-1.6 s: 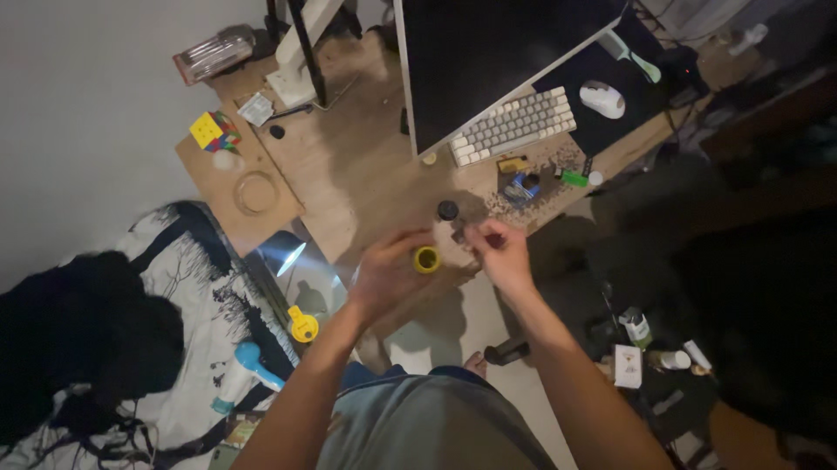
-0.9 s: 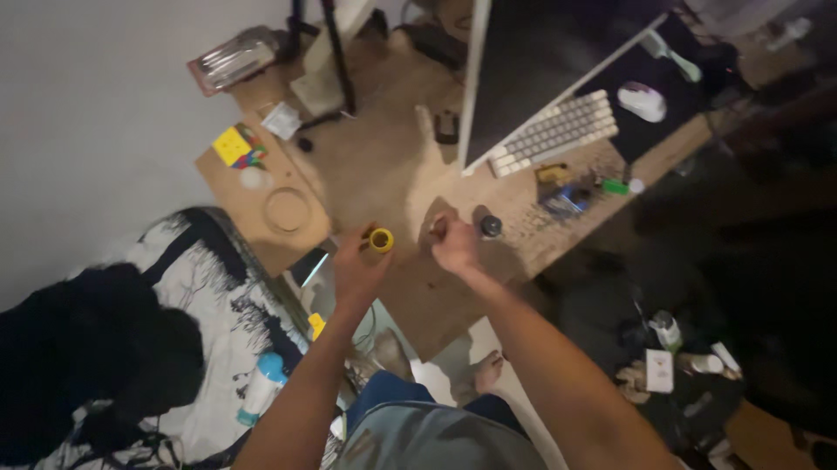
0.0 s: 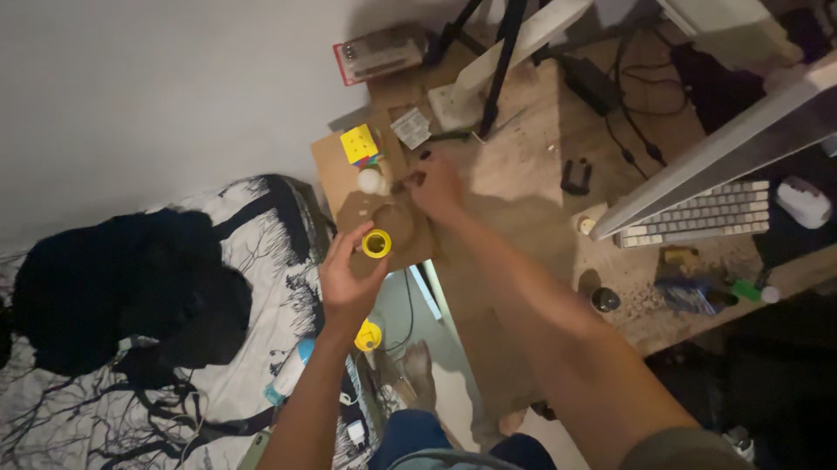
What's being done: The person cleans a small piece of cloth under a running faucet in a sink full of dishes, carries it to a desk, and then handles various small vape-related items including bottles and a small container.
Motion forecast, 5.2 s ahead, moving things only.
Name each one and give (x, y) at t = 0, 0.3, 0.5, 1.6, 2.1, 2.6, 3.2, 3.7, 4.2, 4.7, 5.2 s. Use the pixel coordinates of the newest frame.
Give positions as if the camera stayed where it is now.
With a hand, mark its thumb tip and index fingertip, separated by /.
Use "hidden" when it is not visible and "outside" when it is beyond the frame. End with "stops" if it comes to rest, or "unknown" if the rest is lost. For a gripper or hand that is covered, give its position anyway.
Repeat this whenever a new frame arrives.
small blue container with yellow rim: (377, 244) (390, 220) (393, 214) (428, 202) (469, 214) (529, 258) (732, 379) (785, 443) (760, 465) (763, 458) outside
silver foil packet: (412, 128) (412, 128) (412, 128) (486, 158) (538, 198) (647, 257) outside outside outside outside outside
left hand: (385, 257)/(370, 224) (401, 237)/(387, 201) (403, 228)/(388, 193) (431, 223)/(423, 184) (477, 231)/(468, 195) (531, 275)/(530, 231) (698, 390)/(759, 353) (790, 460)/(812, 428) (771, 468)/(793, 446) (768, 468)/(794, 443) outside
right hand: (409, 184)/(415, 178) (413, 190)/(411, 185) (412, 185)/(410, 175) (488, 159)/(496, 151) (550, 178)/(532, 173) (605, 229)/(581, 252) (812, 369)/(834, 334) outside outside outside outside

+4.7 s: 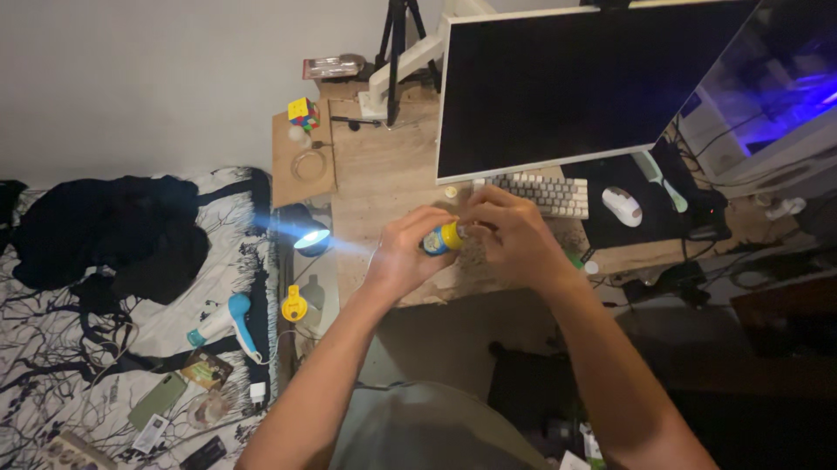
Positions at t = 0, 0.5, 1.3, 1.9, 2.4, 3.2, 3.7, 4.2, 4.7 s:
small blue container with yellow rim: (442, 239) (452, 225) (472, 222) (453, 236) (418, 226) (313, 139) (301, 126) (318, 124) (331, 125)
silver foil packet: (466, 230) (481, 218) (508, 212) hidden hidden hidden hidden hidden hidden
left hand: (452, 256)/(453, 221) (463, 242)/(463, 203) (477, 223)/(488, 196) (442, 198)/(468, 211) (416, 185)/(437, 188) (322, 156)/(317, 124) (304, 139)/(306, 115) (322, 135)/(320, 114) (326, 138)/(335, 111)
right hand: (473, 227)/(460, 219) (487, 226)/(476, 200) (523, 218)/(521, 198) (476, 230)/(484, 237) (438, 220)/(456, 213) (363, 157)/(365, 160) (379, 134)/(380, 132) (380, 131)/(384, 129) (336, 122)/(336, 115)

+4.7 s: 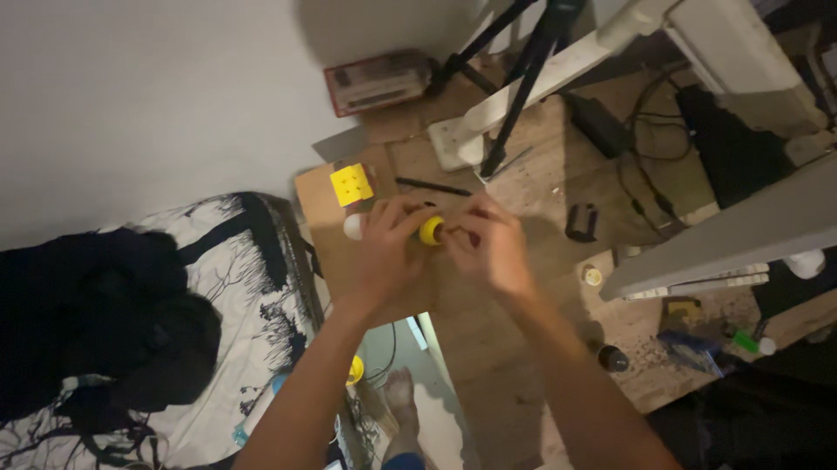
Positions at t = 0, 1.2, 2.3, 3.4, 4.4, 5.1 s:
small blue container with yellow rim: (430, 231) (465, 219) (483, 213) (497, 227) (525, 174) (496, 200)
left hand: (423, 250)/(437, 212) (472, 241)/(468, 202) (493, 233)/(489, 196) (496, 245)/(518, 217) (527, 196)/(530, 179) (501, 221)/(504, 204)
right hand: (444, 233)/(445, 224) (561, 200)/(581, 200) (574, 209)/(582, 202) (521, 230)/(521, 221) (583, 181)/(583, 192) (568, 220)/(582, 222)

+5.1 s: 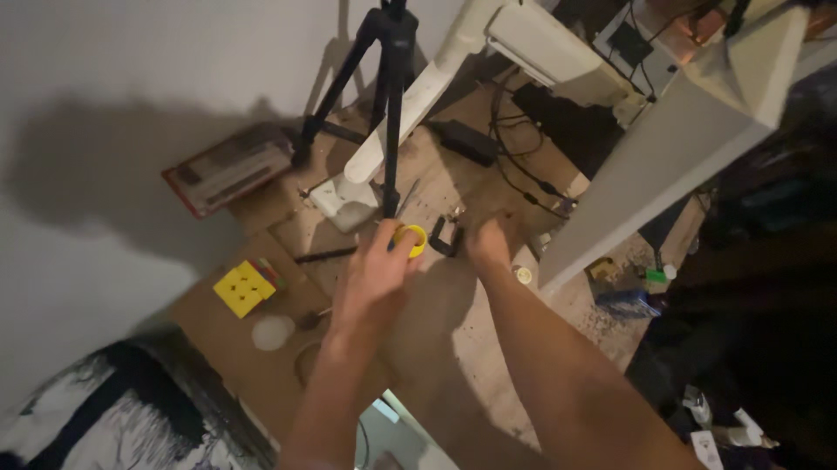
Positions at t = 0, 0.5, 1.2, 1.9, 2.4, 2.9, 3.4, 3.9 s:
small blue container with yellow rim: (409, 242) (428, 294) (513, 352) (519, 368) (439, 305) (424, 305) (476, 338) (476, 338)
left hand: (421, 260)/(417, 242) (439, 307)/(423, 282) (510, 353)/(486, 321) (506, 364)/(488, 332) (436, 315)/(412, 285) (431, 321)/(406, 283) (480, 186)/(422, 79) (409, 37)/outside
right hand: (474, 232)/(486, 229) (477, 266)/(473, 259) (517, 340)/(520, 323) (531, 362)/(520, 340) (476, 320)/(472, 267) (460, 297)/(455, 253) (480, 247)/(475, 203) (507, 211)/(507, 195)

